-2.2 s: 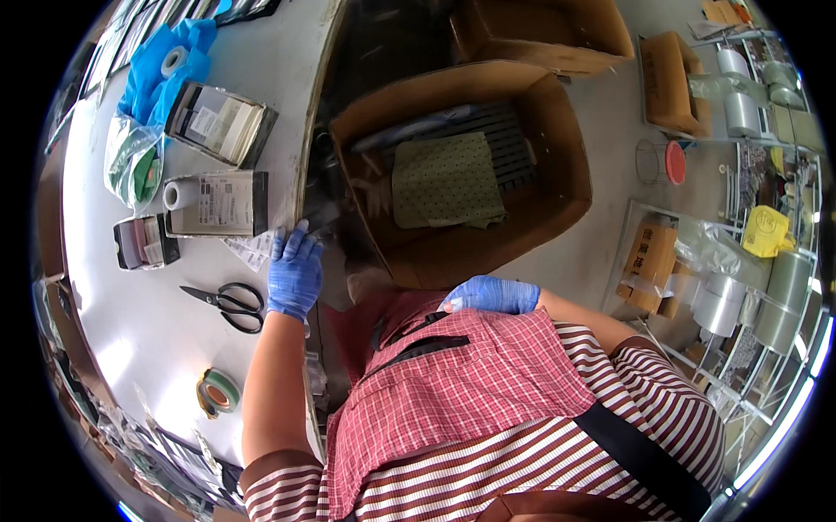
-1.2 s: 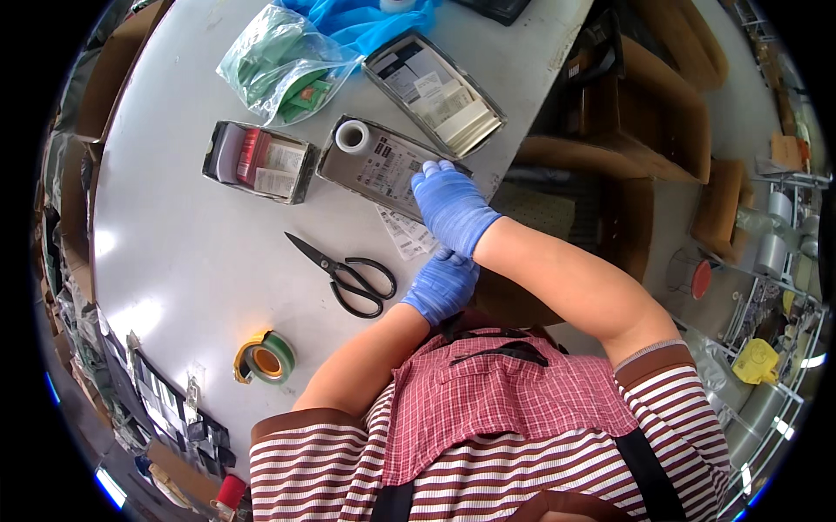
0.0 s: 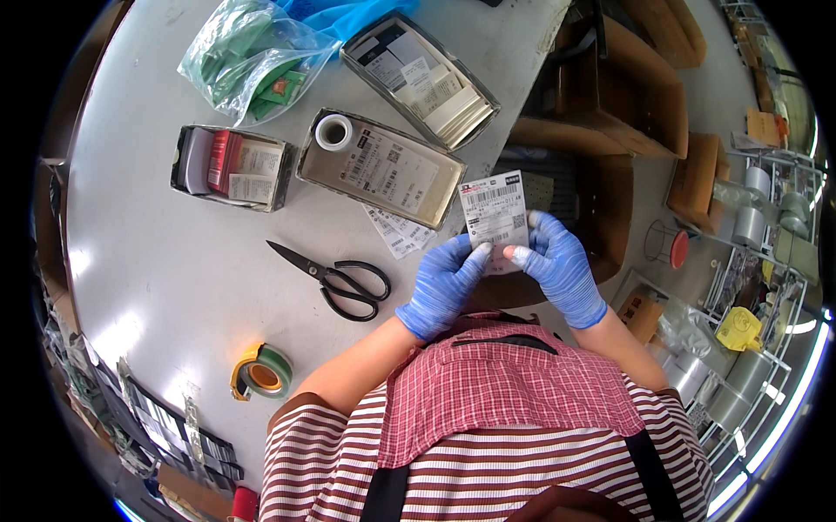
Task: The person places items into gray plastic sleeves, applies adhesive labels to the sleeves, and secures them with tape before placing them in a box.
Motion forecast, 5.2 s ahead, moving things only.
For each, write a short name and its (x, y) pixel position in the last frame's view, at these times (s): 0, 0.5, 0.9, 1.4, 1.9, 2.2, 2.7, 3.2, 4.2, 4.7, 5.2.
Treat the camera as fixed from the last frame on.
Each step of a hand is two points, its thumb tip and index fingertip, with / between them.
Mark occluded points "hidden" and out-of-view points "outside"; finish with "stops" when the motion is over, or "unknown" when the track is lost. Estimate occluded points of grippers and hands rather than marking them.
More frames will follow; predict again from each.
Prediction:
white shipping label: (495, 219) (497, 231) (472, 204) (491, 136) (511, 128) (530, 115) (502, 131) (528, 133) stops
green bath mat: (509, 170) (509, 170) (509, 170) (509, 170) (509, 170) (509, 170) (509, 170) (521, 205) (526, 255) (515, 257) (515, 257)
rolled light blue bath mat: hidden hidden hidden hidden hidden hidden hidden hidden (520, 201) (508, 205) (582, 207)
left hand: (488, 250)/(495, 237) (486, 253)/(492, 240) (465, 236)/(473, 238) (457, 245)/(467, 254) (465, 238)/(470, 241) (473, 144)/(469, 128) (476, 146)/(478, 133) (462, 298)/(474, 289) (478, 291)/(478, 286) (467, 313)/(460, 311) (517, 298)/(517, 259)
right hand: (509, 250)/(515, 219) (512, 245)/(511, 236) (510, 223)/(506, 222) (520, 161)/(515, 165) (535, 153)/(529, 155) (541, 129)/(539, 131) (501, 120)/(503, 115) (541, 236)/(544, 238) (519, 297)/(514, 289) (490, 202)/(495, 218) (573, 236)/(553, 222)

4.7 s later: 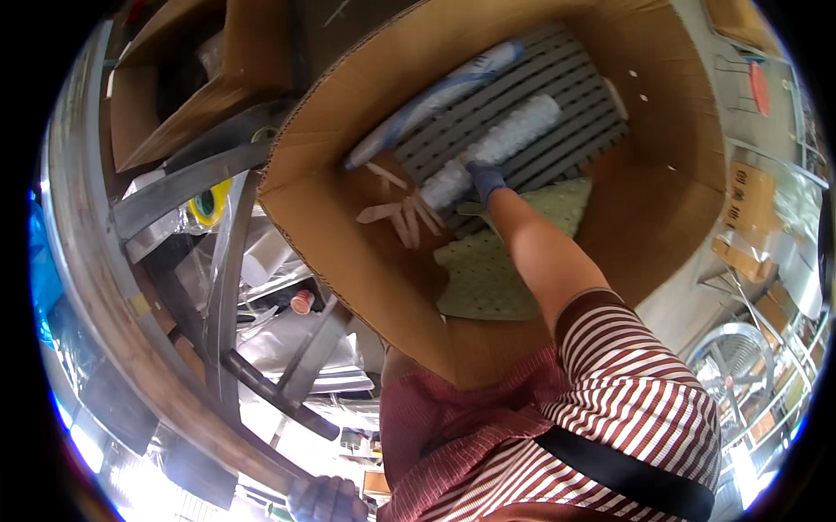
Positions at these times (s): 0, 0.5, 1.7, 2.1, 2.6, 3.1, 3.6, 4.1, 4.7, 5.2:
white shipping label: (144, 404) (144, 404) (123, 411) outside (162, 486) (187, 421) (170, 456) stops
rolled light blue bath mat: (490, 151) (481, 303) (260, 507) (259, 501) (254, 501) (253, 502) (279, 521) outside (321, 487) (294, 472)
left hand: (353, 489)/(343, 490) (386, 496)/(342, 476) (287, 502)/(275, 478) (292, 497)/(279, 475) (295, 498)/(280, 477) (294, 503)/(281, 477) (304, 521)/(287, 501) outside (305, 514)/(302, 511) (326, 500)/(321, 500)
right hand: (463, 160)/(491, 168) (505, 353)/(480, 281) (126, 456)/(98, 408) unknown

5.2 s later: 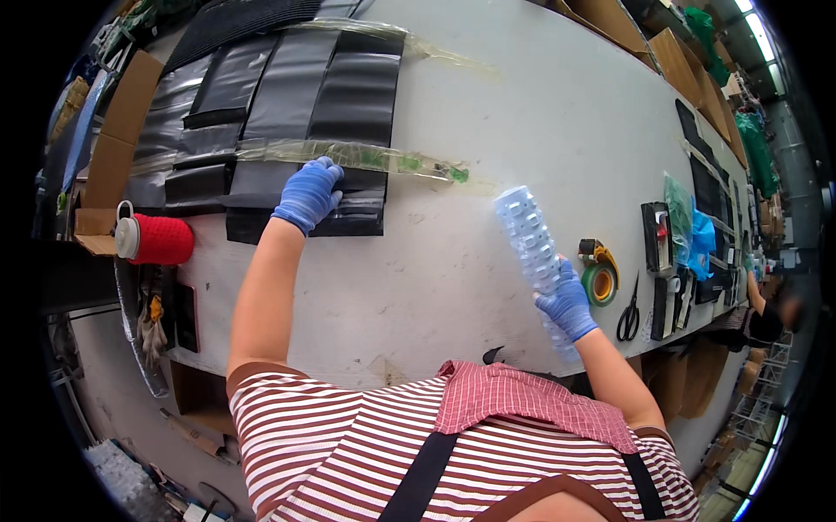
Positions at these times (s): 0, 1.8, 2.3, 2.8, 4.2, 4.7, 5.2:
rolled light blue bath mat: (542, 268) (580, 318) (541, 353) (563, 358) (515, 327) stops
gray plastic sleeve: (282, 124) (561, 252) (562, 253) (586, 269) (554, 182) (565, 224) (560, 221)
left hand: (337, 190)/(335, 177) (508, 301)/(507, 295) (502, 291)/(498, 282) (536, 301)/(535, 292) (479, 239)/(476, 234) (481, 291)/(476, 287) (482, 281)/(475, 280)
right hand: (537, 294)/(556, 259) (584, 355)/(602, 317) (552, 383)/(567, 345) (563, 379)/(576, 335) (528, 244)/(524, 238) (524, 297)/(521, 289) (521, 289)/(519, 278)

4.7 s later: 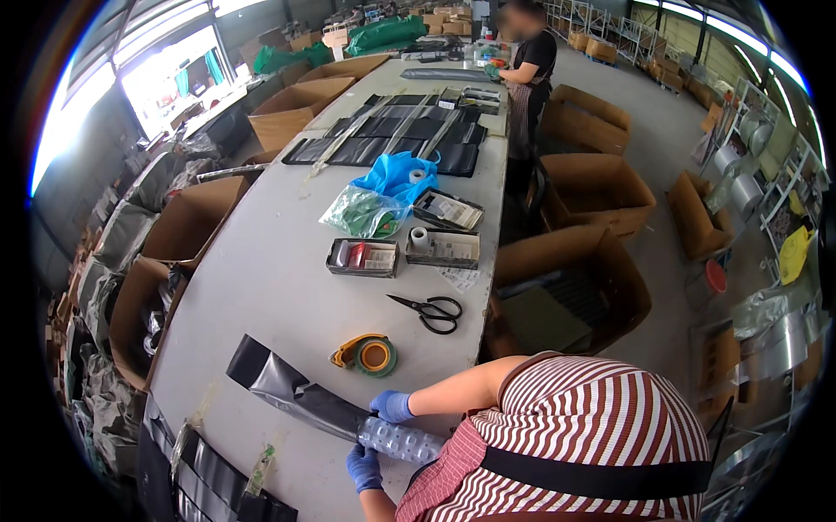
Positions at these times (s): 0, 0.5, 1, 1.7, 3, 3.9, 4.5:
gray plastic sleeve: (298, 391) (293, 392) (293, 394) (370, 410) (331, 418) (335, 413) (344, 398)
small paper card: hidden hidden hidden hidden (398, 252) (388, 260) (414, 370)
left hand: (369, 442)/(370, 442) (363, 438)/(365, 441) (359, 438)/(360, 441) (437, 461)/(439, 455) (387, 458)/(388, 455) (395, 450)/(395, 458) (397, 438)/(379, 436)
right hand: (379, 416)/(375, 414) (375, 413)/(369, 410) (373, 413)/(367, 410) (458, 420)/(453, 418) (439, 215)/(436, 214) (394, 262)/(393, 263) (414, 360)/(409, 362)

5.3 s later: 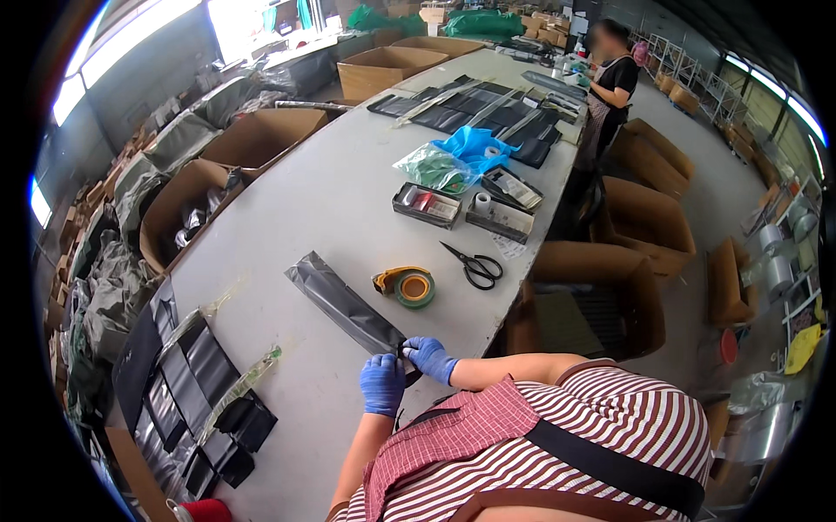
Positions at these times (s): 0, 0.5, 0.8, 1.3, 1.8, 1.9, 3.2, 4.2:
gray plastic sleeve: (350, 311) (345, 317) (348, 317) (354, 321) (355, 322) (356, 322) (345, 319) (331, 327)
left hand: (399, 362)/(392, 360) (398, 363)/(392, 360) (399, 364)/(394, 363) (395, 369)/(388, 367) (396, 375)/(401, 375) (396, 375)/(401, 376) (388, 375)/(382, 353) (349, 378)/(343, 379)
right hand: (401, 353)/(400, 350) (399, 355)/(398, 357) (404, 354)/(401, 355) (419, 346)/(419, 349) (411, 386)/(403, 380) (410, 386)/(403, 381) (409, 331)/(405, 332) (414, 351)/(414, 340)

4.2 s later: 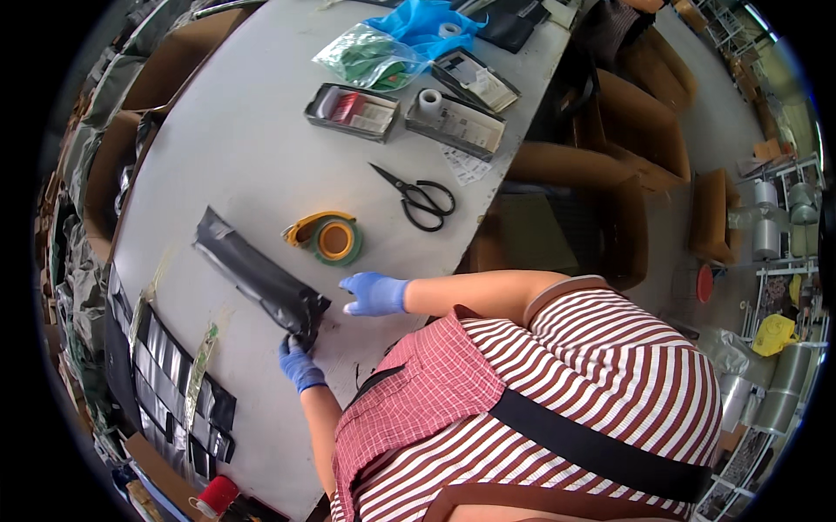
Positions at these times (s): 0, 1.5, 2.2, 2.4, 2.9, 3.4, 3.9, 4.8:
white shipping label: (466, 128) (408, 158) (376, 244) (368, 257) (317, 295) (338, 310) (342, 289) (262, 269)
left hand: (289, 334)/(285, 332) (377, 242)/(368, 229) (396, 272)/(380, 253) (392, 285)/(376, 264) (348, 313)/(333, 295) (346, 315)/(322, 306) (352, 309)/(358, 302) (255, 294)/(253, 290)
right hand: (348, 308)/(349, 286) (430, 187)/(432, 181) (399, 237)/(396, 242) (389, 249)/(386, 253) (386, 286)/(386, 290) (380, 293)/(381, 296) (370, 302)/(370, 300) (442, 225)/(446, 221)

